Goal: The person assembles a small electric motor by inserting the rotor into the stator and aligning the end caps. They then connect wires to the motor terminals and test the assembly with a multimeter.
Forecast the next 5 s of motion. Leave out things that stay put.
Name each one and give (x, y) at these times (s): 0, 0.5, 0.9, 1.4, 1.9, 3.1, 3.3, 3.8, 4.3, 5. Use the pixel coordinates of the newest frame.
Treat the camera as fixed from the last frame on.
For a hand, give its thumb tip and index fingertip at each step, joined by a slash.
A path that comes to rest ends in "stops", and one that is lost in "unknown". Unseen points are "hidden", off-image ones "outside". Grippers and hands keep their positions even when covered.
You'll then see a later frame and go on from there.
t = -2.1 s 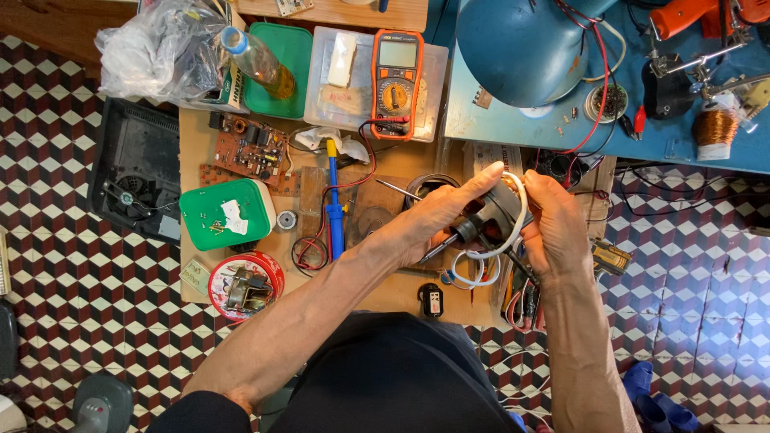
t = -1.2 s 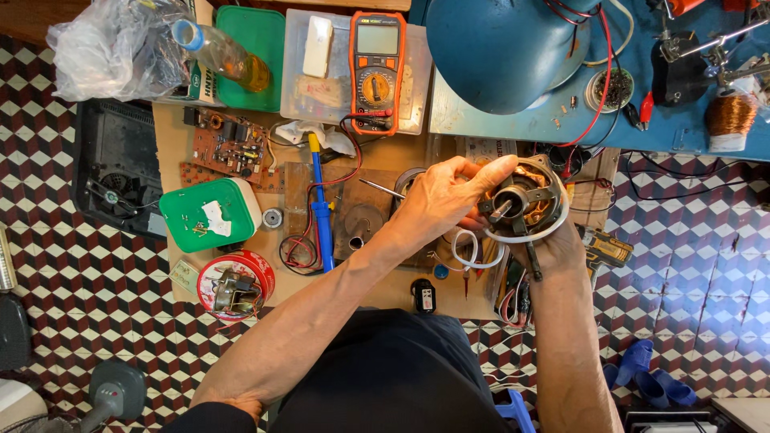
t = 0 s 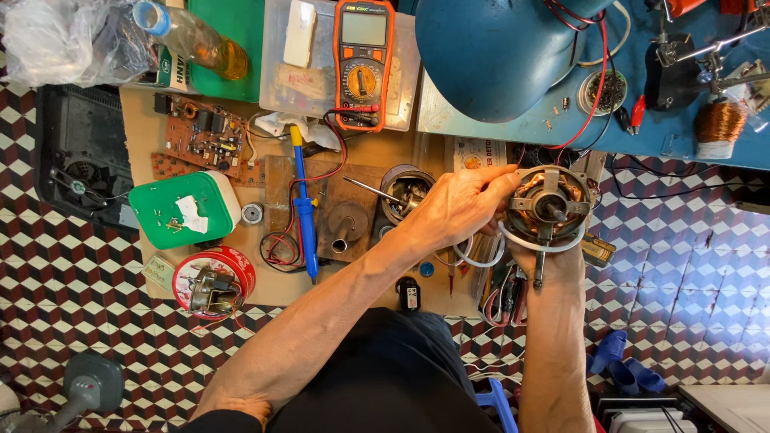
small electric motor with copper windings and white cable: (547, 208) (533, 201) (513, 191) (510, 186) (511, 182) (519, 192) (522, 193) (520, 193) (516, 195) (505, 186)
left hand: (512, 178)/(520, 173) (491, 180)/(492, 157) (471, 172)/(476, 154) (470, 169)/(477, 153) (471, 163)/(477, 151) (485, 170)/(500, 166) (484, 172)/(500, 169) (484, 177)/(500, 176) (480, 181)/(488, 158) (465, 170)/(482, 158)
right hand: (567, 188)/(540, 179) (550, 191)/(525, 181) (520, 178)/(499, 174) (525, 170)/(499, 166) (520, 173)/(496, 164) (524, 185)/(507, 177) (526, 180)/(510, 175) (524, 181)/(497, 180) (532, 177)/(496, 170) (512, 167)/(478, 172)

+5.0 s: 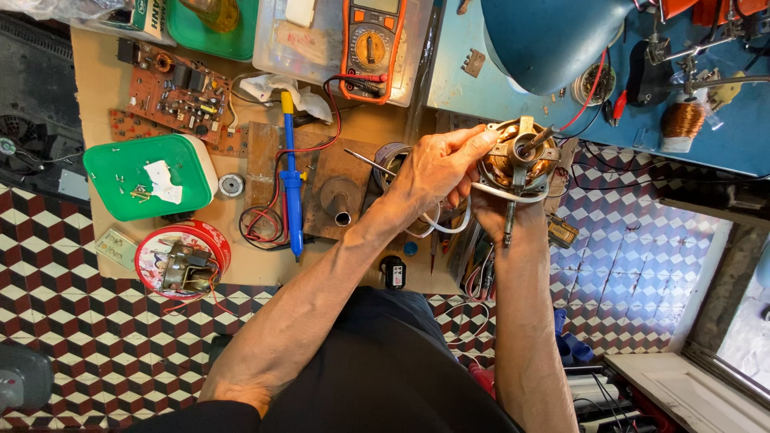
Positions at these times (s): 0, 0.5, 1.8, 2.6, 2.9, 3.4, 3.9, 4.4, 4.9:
small electric motor with copper windings and white cable: (517, 158) (517, 159) (514, 204) (520, 298) (504, 334) (492, 414) (447, 397) (412, 350) (384, 333)
left hand: (488, 137)/(495, 129) (489, 136)/(501, 132) (509, 198)/(521, 175) (500, 305)/(526, 255) (440, 317)/(536, 302) (390, 415)/(551, 399) (373, 403)/(491, 376) (338, 355)/(440, 329) (298, 351)/(398, 304)
right hand: (520, 140)/(487, 144) (520, 142)/(483, 143) (590, 211)/(568, 208) (629, 351)/(588, 314) outside/(649, 411) (507, 428)/(493, 351) (579, 375)/(565, 333) (582, 353)/(570, 317) (551, 313)/(547, 281)

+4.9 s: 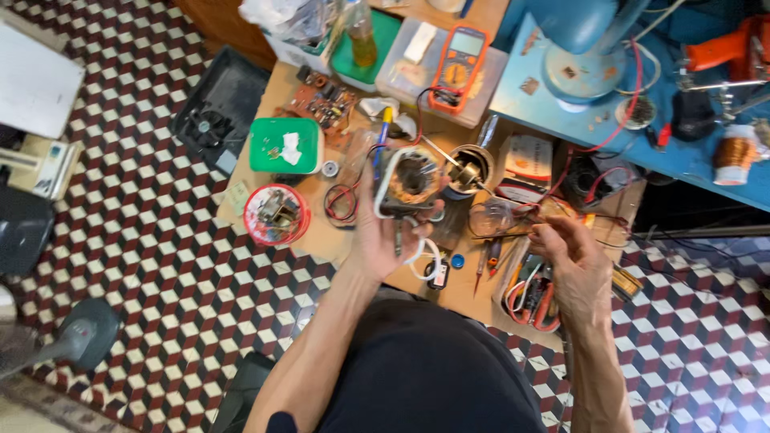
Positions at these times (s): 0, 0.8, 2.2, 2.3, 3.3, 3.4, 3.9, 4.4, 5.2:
small electric motor with copper windings and white cable: (411, 183) (385, 172) (359, 187) (362, 187) (392, 187) (393, 187) (416, 186) (429, 189) (438, 191)
left hand: (359, 164)/(424, 166) (346, 150)/(412, 149) (313, 170)/(378, 169) (316, 170)/(380, 169) (349, 167)/(406, 173) (353, 166)/(408, 173) (380, 168)/(420, 180) (404, 173)/(433, 189) (421, 180)/(441, 200)
right hand: (544, 229)/(545, 218) (715, 196)/(687, 201) (466, 187)/(473, 183) (468, 186)/(475, 182) (484, 195)/(490, 190) (486, 196)/(491, 191) (480, 205)/(485, 194) (478, 207)/(482, 191) (462, 205)/(463, 191)

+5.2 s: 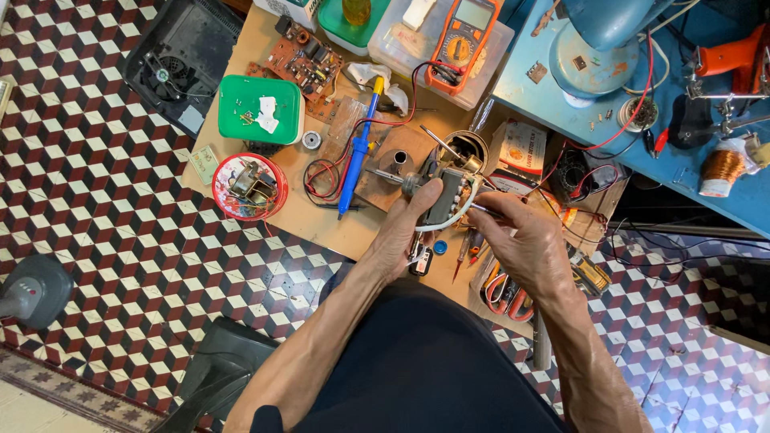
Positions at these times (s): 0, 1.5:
small electric motor with copper windings and white cable: (446, 197) (338, 226)
left hand: (430, 186)/(447, 206) (283, 227)/(354, 201)
right hand: (472, 216)/(473, 199) (473, 267)/(466, 245)

